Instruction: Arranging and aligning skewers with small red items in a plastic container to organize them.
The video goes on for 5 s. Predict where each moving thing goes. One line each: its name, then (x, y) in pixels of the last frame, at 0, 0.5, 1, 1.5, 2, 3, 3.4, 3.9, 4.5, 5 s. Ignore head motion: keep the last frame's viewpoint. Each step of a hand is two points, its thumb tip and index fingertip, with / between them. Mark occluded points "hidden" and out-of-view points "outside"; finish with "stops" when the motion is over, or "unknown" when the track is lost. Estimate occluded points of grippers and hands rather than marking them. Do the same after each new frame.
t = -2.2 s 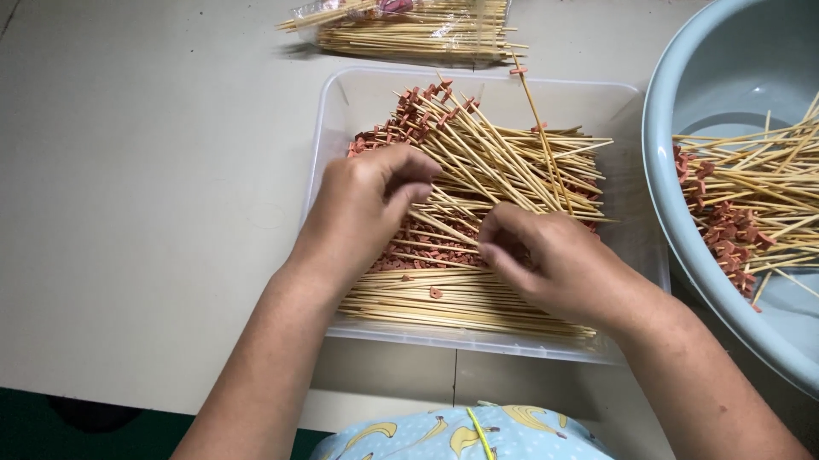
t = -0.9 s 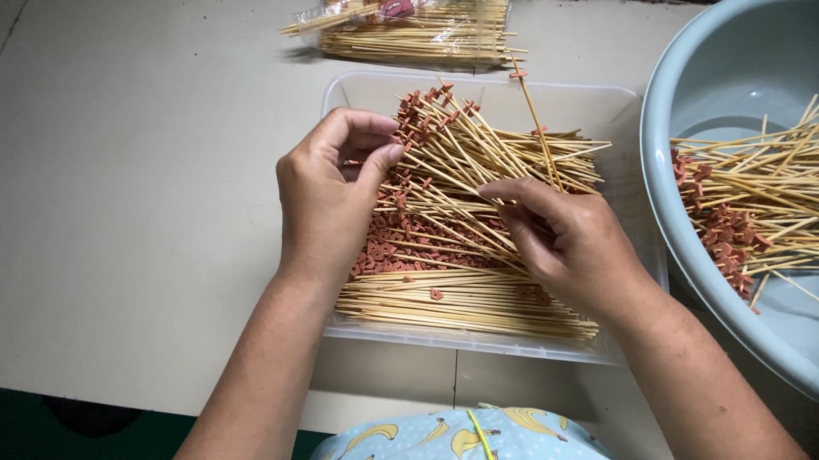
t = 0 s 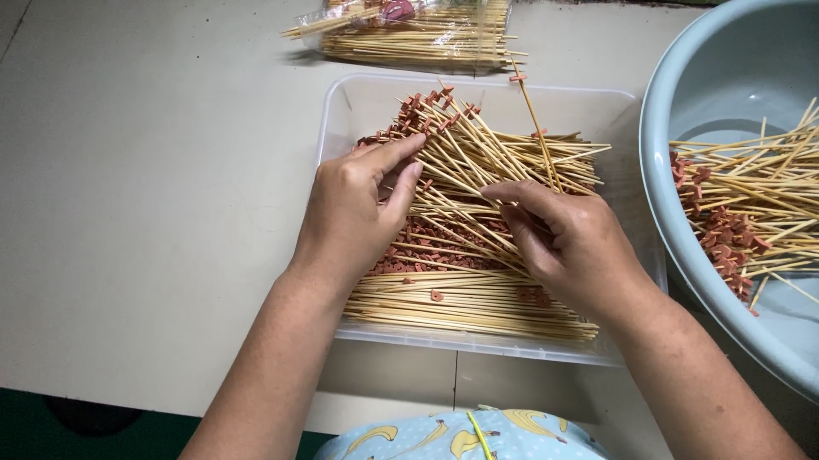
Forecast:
bamboo skewer: (489, 195) (489, 196) (492, 175) (491, 178) (490, 165) (499, 170) (499, 171) hidden hidden hidden
left hand: (417, 169)/(423, 134) (421, 171)/(423, 134) (410, 160)/(399, 111) (408, 157)/(391, 101) (409, 161)/(400, 104) (439, 243)/(442, 236) (430, 266)/(425, 255) (427, 264)/(418, 253) (430, 273)/(421, 272) (400, 278)/(404, 276)
right hand: (512, 219)/(482, 194) (514, 219)/(483, 195) (544, 199)/(509, 163) (546, 201)/(509, 193) (556, 202)/(508, 171) (538, 201)/(519, 174) (539, 194)/(519, 174) (467, 291)/(475, 291) (478, 329)/(480, 317) (482, 331)/(497, 325)

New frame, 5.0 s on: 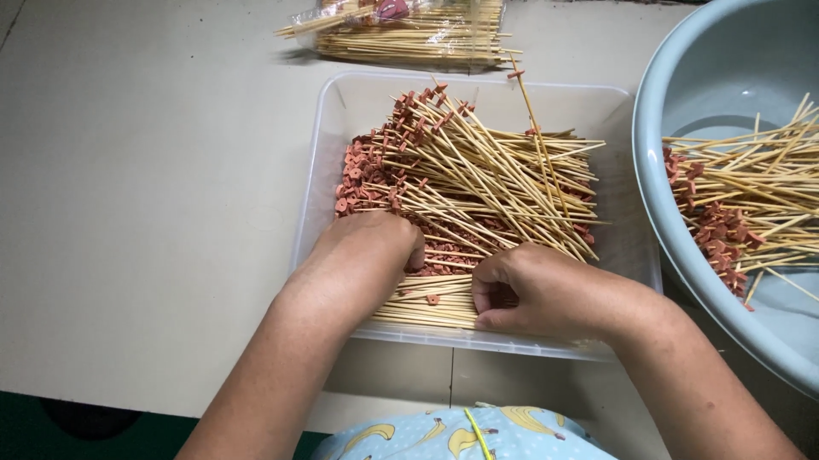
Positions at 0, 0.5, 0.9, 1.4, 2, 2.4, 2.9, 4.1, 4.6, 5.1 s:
left hand: (396, 277)/(399, 275) (410, 265)/(407, 266) (416, 267)/(415, 261) (420, 258)/(419, 249) (416, 253)/(412, 253) (425, 262)/(423, 261) (417, 264)/(419, 266) (416, 273)/(411, 276) (434, 247)/(439, 245) (417, 268)/(426, 264)
right hand: (478, 328)/(493, 322) (483, 324)/(501, 322) (491, 323)/(502, 322) (493, 321)/(502, 322) (491, 324)/(489, 320) (491, 323)/(490, 319) (488, 320)/(489, 315) (493, 320)/(490, 315) (492, 291)/(480, 284) (490, 303)/(486, 300)

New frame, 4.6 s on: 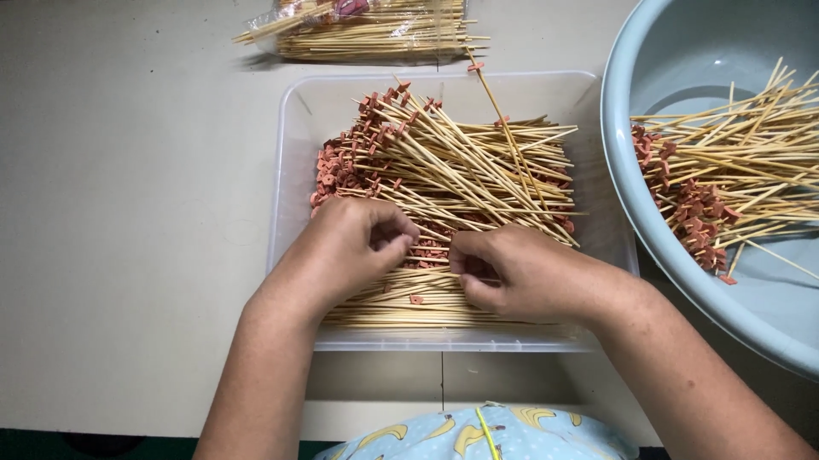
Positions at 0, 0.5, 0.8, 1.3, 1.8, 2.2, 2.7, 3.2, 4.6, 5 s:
bamboo skewer: (458, 272) (457, 280) (456, 283) (456, 283) (456, 279) (461, 216) (448, 194) stops
left hand: (407, 246)/(413, 243) (395, 267)/(404, 262) (389, 269)/(387, 278) (408, 238)/(403, 245) (405, 226)/(402, 229) (362, 157)/(355, 130) (332, 144)/(331, 129) (329, 147)/(328, 130) (336, 150)/(326, 120) (339, 153)/(330, 125)
right hand: (467, 285)/(456, 278) (466, 296)/(463, 293) (467, 295)/(462, 294) (463, 291)/(454, 289) (466, 283)/(451, 283) (467, 220)/(458, 224) (474, 209)/(437, 194) (476, 209)/(441, 192) (481, 219)/(444, 193) (479, 219)/(448, 190)

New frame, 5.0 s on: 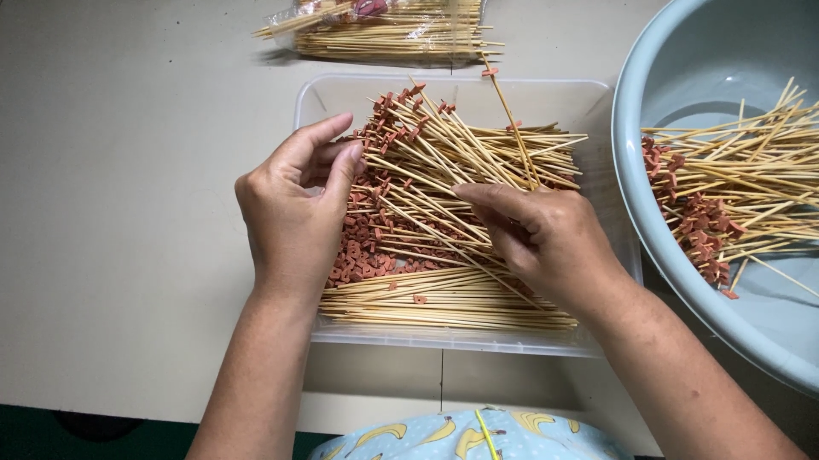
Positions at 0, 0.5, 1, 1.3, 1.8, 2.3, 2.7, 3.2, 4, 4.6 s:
bamboo skewer: (462, 194) (458, 190) (470, 180) (468, 182) (469, 202) (467, 220) (465, 221) (459, 195) stops
left hand: (355, 148)/(348, 120) (327, 131)/(332, 118) (390, 266)/(365, 274) (330, 257)/(353, 252) (344, 251)/(357, 234) (349, 234)/(365, 240) (374, 195)/(387, 197) (354, 146)/(358, 121) (358, 145)/(358, 120) (367, 146)/(371, 127)
right hand: (488, 221)/(459, 190) (488, 217)/(456, 187) (495, 205)/(468, 172) (491, 207)/(466, 176) (477, 218)/(461, 201) (472, 229)/(459, 225) (471, 231)/(456, 222) (486, 224)/(447, 191) (494, 224)/(447, 186) (493, 220)/(448, 181)

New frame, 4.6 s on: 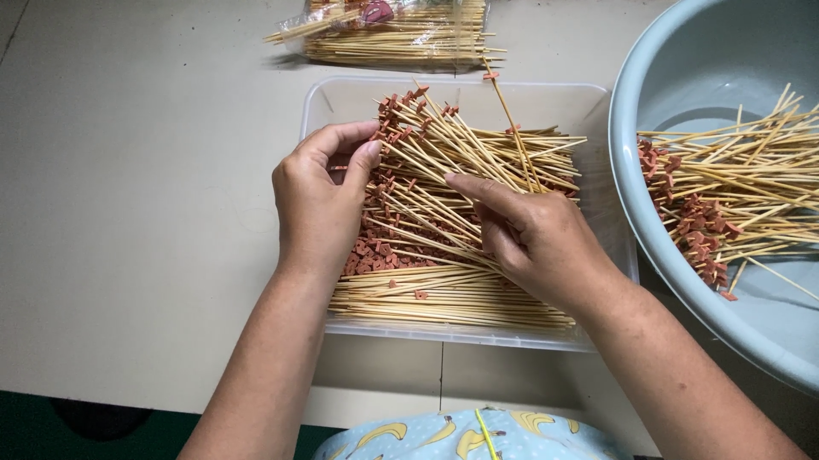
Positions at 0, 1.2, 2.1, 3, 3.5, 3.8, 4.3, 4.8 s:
bamboo skewer: (465, 189) (480, 166) (489, 169) hidden hidden hidden hidden hidden
small red disc: (380, 138) (394, 136) (406, 134) hidden hidden hidden hidden hidden
left hand: (372, 145)/(377, 127) (367, 143)/(358, 108) (399, 155)/(402, 139) (416, 239)/(420, 238) (386, 258)/(390, 261) (385, 252)/(389, 258) (378, 254)/(384, 262) (365, 244)/(372, 244)
right hand: (493, 217)/(450, 179) (515, 181)/(499, 168) (527, 190)/(515, 170) (460, 306)/(467, 291) (450, 307)/(446, 299) (463, 320)/(460, 305) (463, 302)/(455, 298) (461, 298)/(454, 298)

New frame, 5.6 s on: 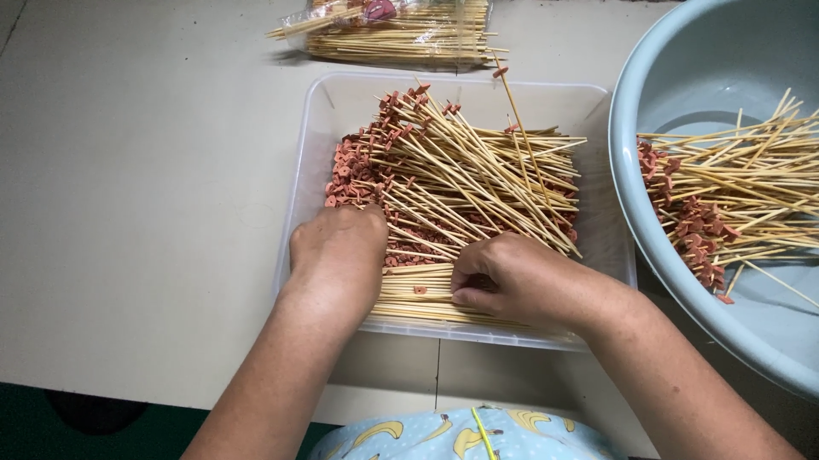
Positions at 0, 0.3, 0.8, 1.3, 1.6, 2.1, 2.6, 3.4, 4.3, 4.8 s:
bamboo skewer: hidden hidden (455, 280) (455, 284) (455, 284) (456, 282) (467, 212) (463, 199) stops
left hand: (357, 239)/(366, 239) (347, 238)/(363, 245) (344, 243)/(364, 257) (348, 247)/(373, 256) (345, 248)/(375, 257) (351, 239)/(372, 236) (368, 151)/(381, 122) (368, 147)/(386, 137) (376, 150)/(386, 141) (388, 158)/(400, 148)
right hand: (460, 298)/(454, 295) (459, 296)/(454, 293) (457, 288)/(451, 286) (462, 295)/(451, 285) (464, 296)/(451, 286) (463, 292)/(448, 285) (472, 227)/(462, 215) (471, 220)/(447, 199) stops

